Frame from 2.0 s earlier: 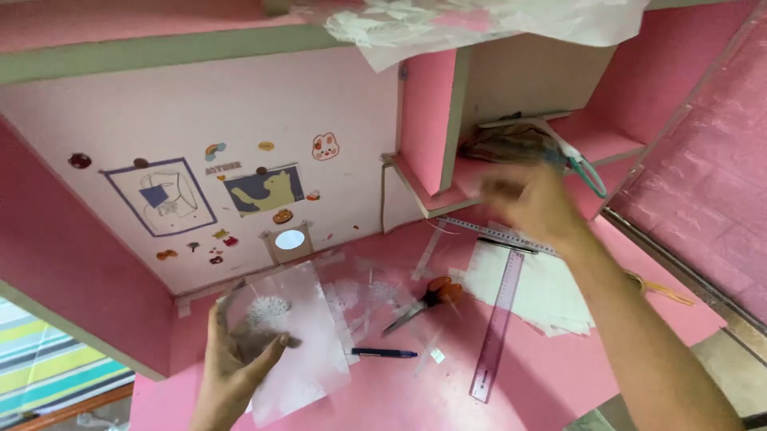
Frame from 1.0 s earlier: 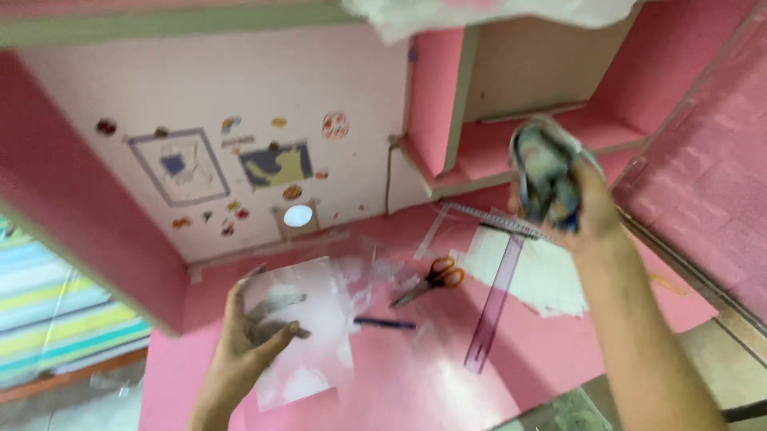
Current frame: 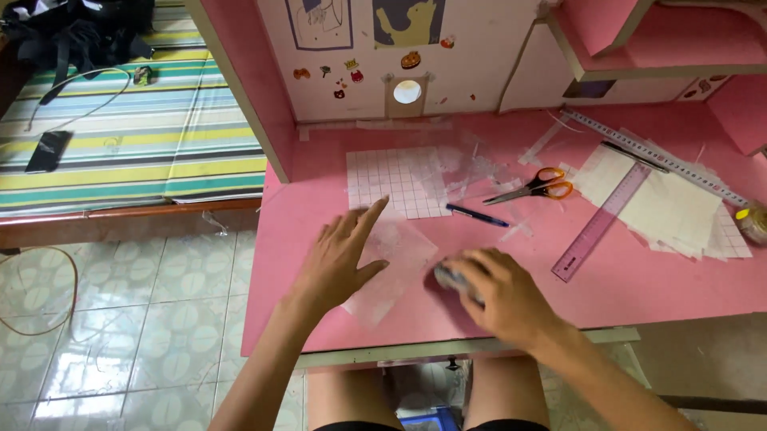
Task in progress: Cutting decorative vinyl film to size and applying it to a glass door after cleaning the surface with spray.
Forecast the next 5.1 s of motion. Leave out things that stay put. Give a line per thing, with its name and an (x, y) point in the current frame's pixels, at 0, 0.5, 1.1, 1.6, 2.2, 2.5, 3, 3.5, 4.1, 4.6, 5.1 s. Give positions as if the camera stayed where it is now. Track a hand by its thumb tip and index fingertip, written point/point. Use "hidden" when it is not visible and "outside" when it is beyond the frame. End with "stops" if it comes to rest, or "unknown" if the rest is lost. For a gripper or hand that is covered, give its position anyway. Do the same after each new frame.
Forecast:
translucent dandelion-pattern vinyl film piece: (383, 269) (381, 262) (371, 278) (375, 268) (371, 265) (371, 259) (321, 272) (320, 280) (320, 329) (468, 211) outside
crumpled grey cloth: (454, 280) (413, 261) (409, 257) (399, 312) (347, 325) (365, 314) (420, 298) (367, 331) (504, 169) (614, 135) outside
left hand: (383, 263)/(383, 198) (375, 258)/(394, 245) (365, 268)/(388, 250) (364, 272)/(386, 243) (365, 272)/(381, 239) (365, 270)/(381, 237) (324, 281)/(305, 249) (317, 282)/(314, 249) (307, 358)/(323, 353) (436, 173)/(438, 185) outside/(715, 32)
right hand: (463, 291)/(449, 268) (416, 271)/(407, 265) (419, 267)/(407, 251) (411, 321)/(393, 313) (361, 323)/(344, 325) (389, 314)/(361, 312) (427, 303)/(407, 290) (387, 330)/(363, 329) (503, 174)/(505, 151) (601, 142)/(617, 134) outside

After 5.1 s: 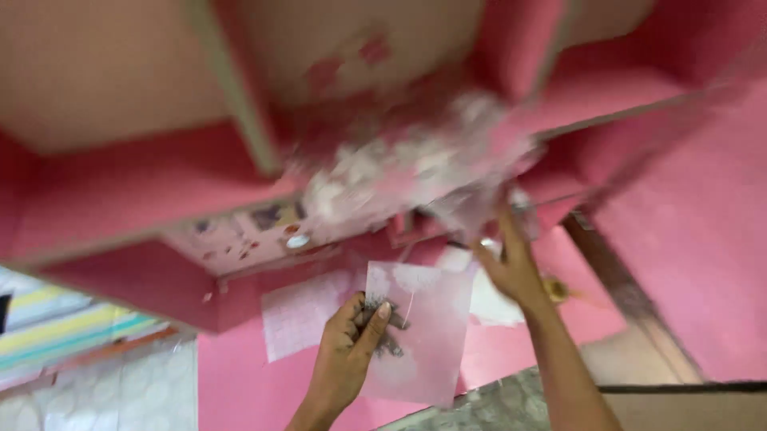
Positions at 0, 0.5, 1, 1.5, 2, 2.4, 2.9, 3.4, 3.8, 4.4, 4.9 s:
translucent dandelion-pattern vinyl film piece: (416, 332) outside hidden hidden hidden hidden hidden hidden hidden hidden hidden
left hand: (387, 308)/(392, 316) outside unknown
right hand: (473, 241)/(498, 194) outside unknown

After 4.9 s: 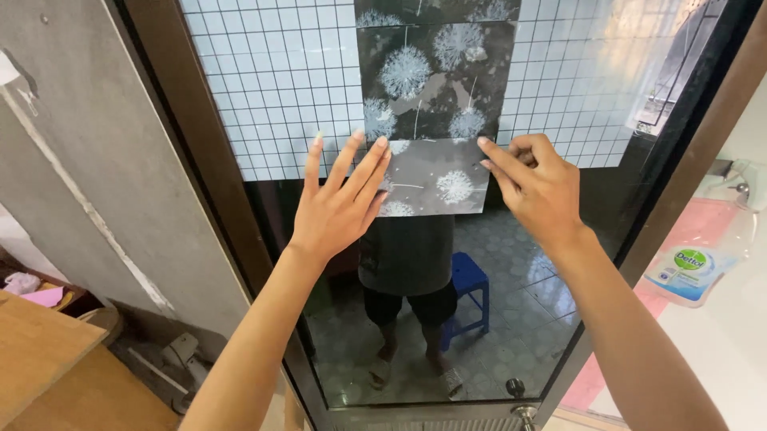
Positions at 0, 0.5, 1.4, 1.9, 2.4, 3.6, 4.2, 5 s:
left hand: (388, 189)/(396, 153) (383, 199)/(390, 150) (381, 214)/(382, 144) (380, 214)/(385, 148) (378, 218)/(389, 150) (380, 217)/(390, 152) (386, 213)/(390, 153) (419, 198)/(414, 137)
right hand: (492, 154)/(486, 143) (480, 181)/(479, 145) (483, 203)/(487, 137) (485, 203)/(487, 134) (484, 207)/(487, 133) (484, 211)/(485, 134) (480, 199)/(486, 136) (487, 195)/(487, 139)

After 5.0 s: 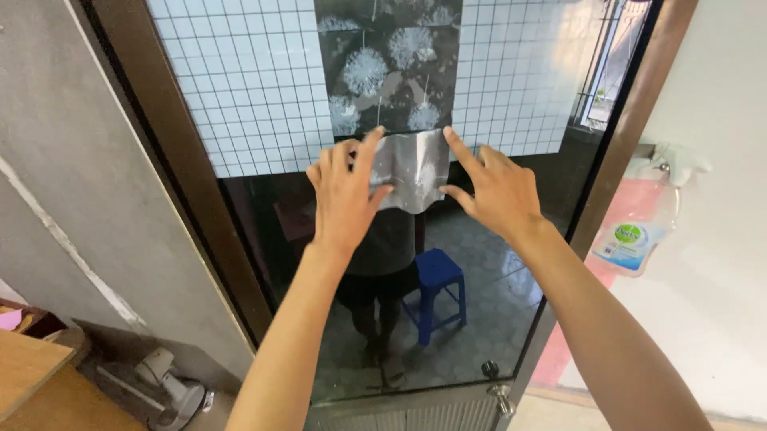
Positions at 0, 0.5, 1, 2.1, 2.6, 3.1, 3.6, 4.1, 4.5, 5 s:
translucent dandelion-pattern vinyl film piece: (407, 170) (356, 279) (341, 354) (274, 420) (288, 414) (288, 390) (327, 378) (363, 340) (405, 202) (397, 178)
clear Dettol spray bottle: (636, 223) (636, 223) (668, 231) (481, 374) (439, 368) (603, 350) (625, 284) (643, 233) (631, 224) (631, 224)
left hand: (387, 190)/(378, 132) (318, 295)/(326, 279) (296, 363)/(300, 349) outside/(234, 425) (240, 429)/(248, 418) (244, 409)/(250, 404) (294, 389)/(294, 384) (323, 350)/(334, 339) (367, 187)/(370, 181) (370, 160)/(330, 153)
right hand: (448, 185)/(445, 133) (688, 194)/(728, 190) (684, 189)/(716, 164) (444, 289)/(463, 296) (400, 302)/(417, 287) (592, 273)/(580, 258) unknown

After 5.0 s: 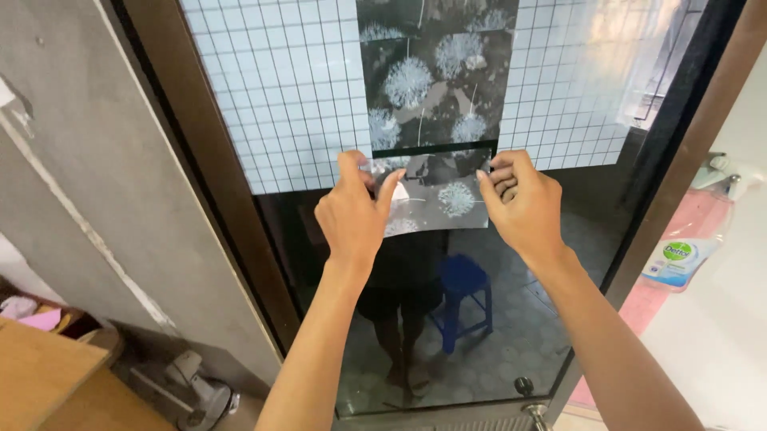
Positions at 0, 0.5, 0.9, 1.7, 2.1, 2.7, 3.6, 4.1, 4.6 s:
left hand: (404, 173)/(362, 167) (408, 194)/(393, 186) (409, 210)/(418, 170) (406, 212)/(415, 169) (399, 211)/(407, 167) (394, 204)/(396, 162) stops
right hand: (481, 173)/(492, 169) (449, 195)/(431, 177) (436, 207)/(422, 171) (460, 201)/(455, 161) (475, 195)/(476, 153) (476, 193)/(479, 151) (478, 191)/(482, 151) stops

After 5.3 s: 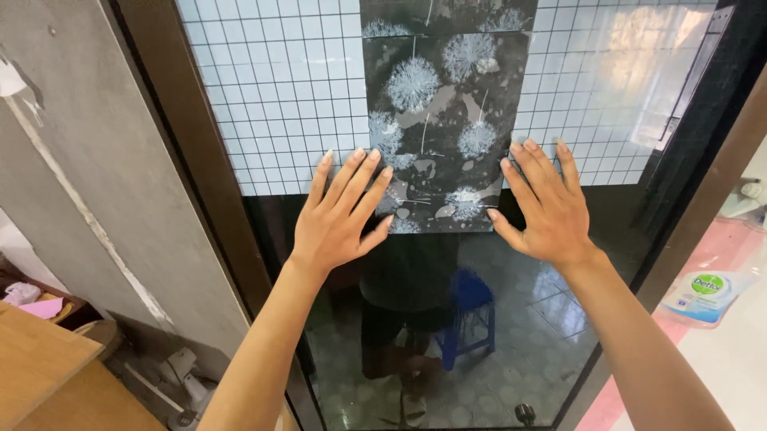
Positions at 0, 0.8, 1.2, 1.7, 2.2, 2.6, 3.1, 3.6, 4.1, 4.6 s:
left hand: (395, 214)/(394, 169) (383, 202)/(380, 167) (395, 215)/(387, 166) stops
right hand: (487, 204)/(499, 159) (486, 203)/(499, 160) (486, 208)/(493, 166) (492, 203)/(500, 165) (496, 200)/(489, 173) (489, 203)/(490, 173) (487, 204)/(492, 169) (488, 204)/(493, 170) (488, 208)/(500, 161) (401, 259)/(410, 205)

